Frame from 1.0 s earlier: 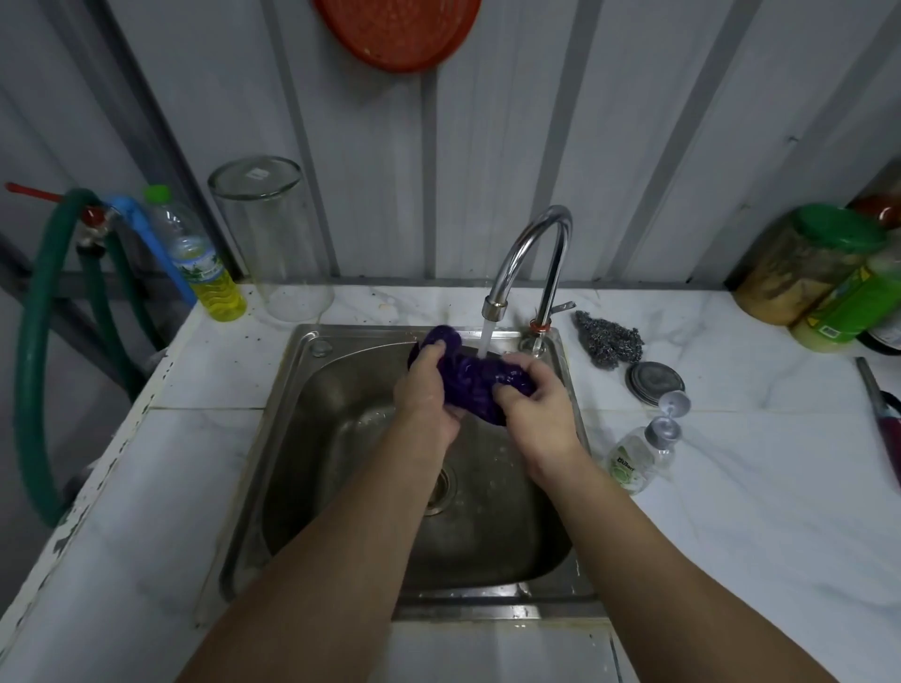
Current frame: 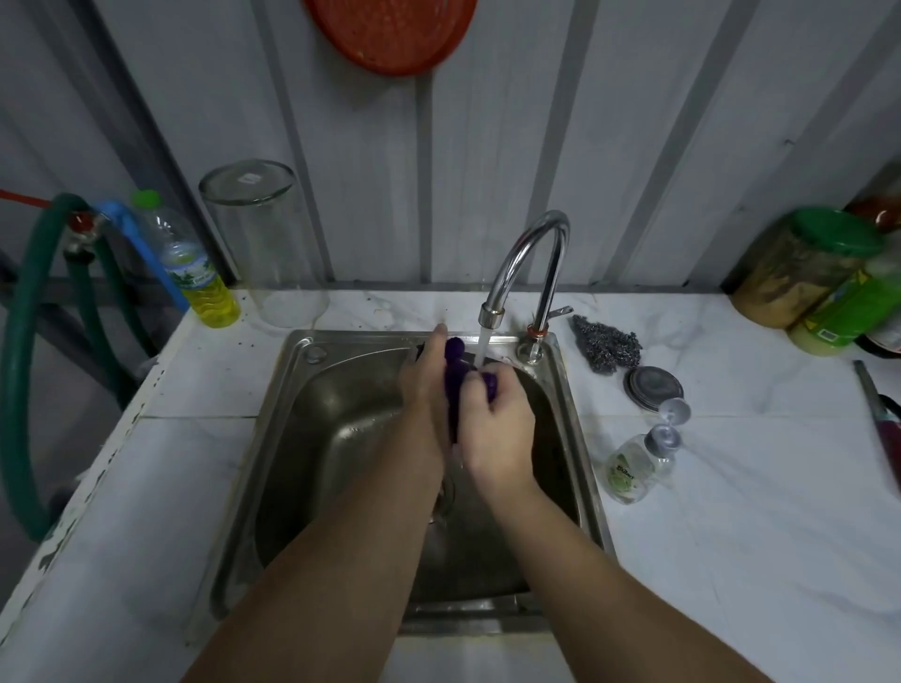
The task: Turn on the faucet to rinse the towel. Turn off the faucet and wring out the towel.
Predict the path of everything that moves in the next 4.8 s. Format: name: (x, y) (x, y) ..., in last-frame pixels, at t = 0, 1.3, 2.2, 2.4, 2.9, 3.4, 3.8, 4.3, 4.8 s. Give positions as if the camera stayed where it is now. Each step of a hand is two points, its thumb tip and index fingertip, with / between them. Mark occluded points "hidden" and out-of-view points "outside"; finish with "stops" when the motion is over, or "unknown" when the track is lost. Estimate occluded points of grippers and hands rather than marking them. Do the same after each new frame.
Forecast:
purple towel: (460, 380) (485, 406) (491, 395) (488, 369) (483, 384) (479, 385) (485, 380) stops
left hand: (449, 331)/(455, 346) (459, 327)/(524, 377) (505, 417)/(510, 408) (504, 404)/(497, 399) (475, 349)/(490, 372) (476, 360)/(476, 369) (478, 347)/(481, 357) (480, 340)/(482, 352) (473, 343)/(476, 353)
right hand: (469, 373)/(463, 389) (484, 335)/(497, 373) (496, 345)/(480, 347) (503, 338)/(483, 341) (556, 305)/(554, 317) (584, 303)/(583, 306) (575, 314)/(569, 317) (574, 316)/(570, 317) (544, 322)/(536, 306)

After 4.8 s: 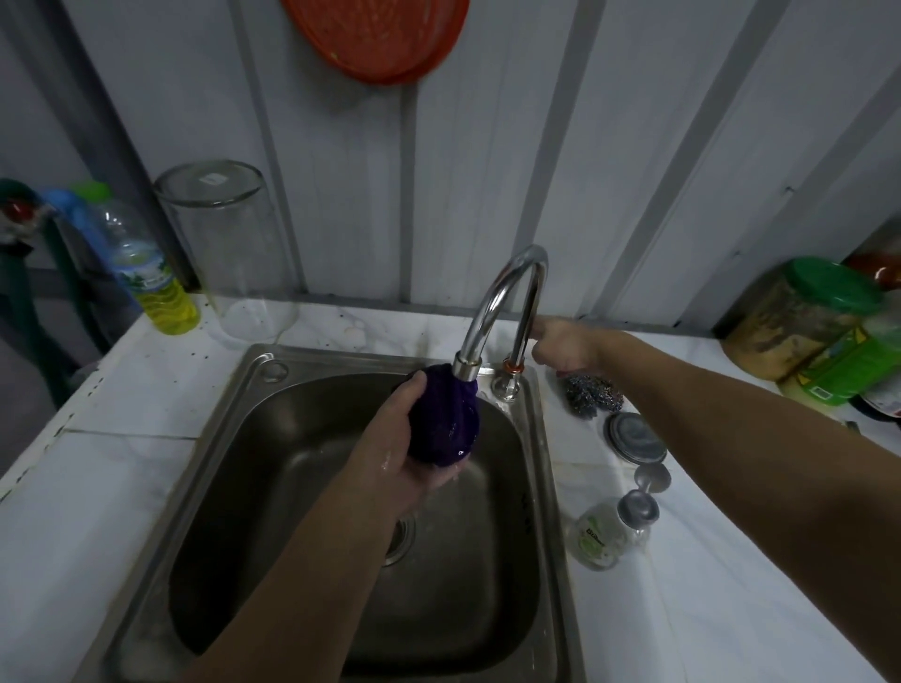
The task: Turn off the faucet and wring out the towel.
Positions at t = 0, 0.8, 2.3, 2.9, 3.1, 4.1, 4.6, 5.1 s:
purple towel: (443, 415) (421, 455) (407, 469) (423, 494) (430, 502) (426, 483) (436, 472) (421, 479)
left hand: (436, 380)/(442, 389) (413, 426)/(452, 435) (369, 397)/(403, 440) (428, 393)/(405, 449) (421, 415)/(411, 458) (418, 435)/(416, 426) (407, 431)/(413, 417) (424, 430)/(421, 395)
right hand: (521, 359)/(514, 340) (445, 415)/(440, 419) (438, 397)/(420, 440) (412, 399)/(374, 421) (416, 425)/(379, 438) (454, 437)/(447, 436) (459, 454)/(454, 448) (444, 461)/(437, 425)

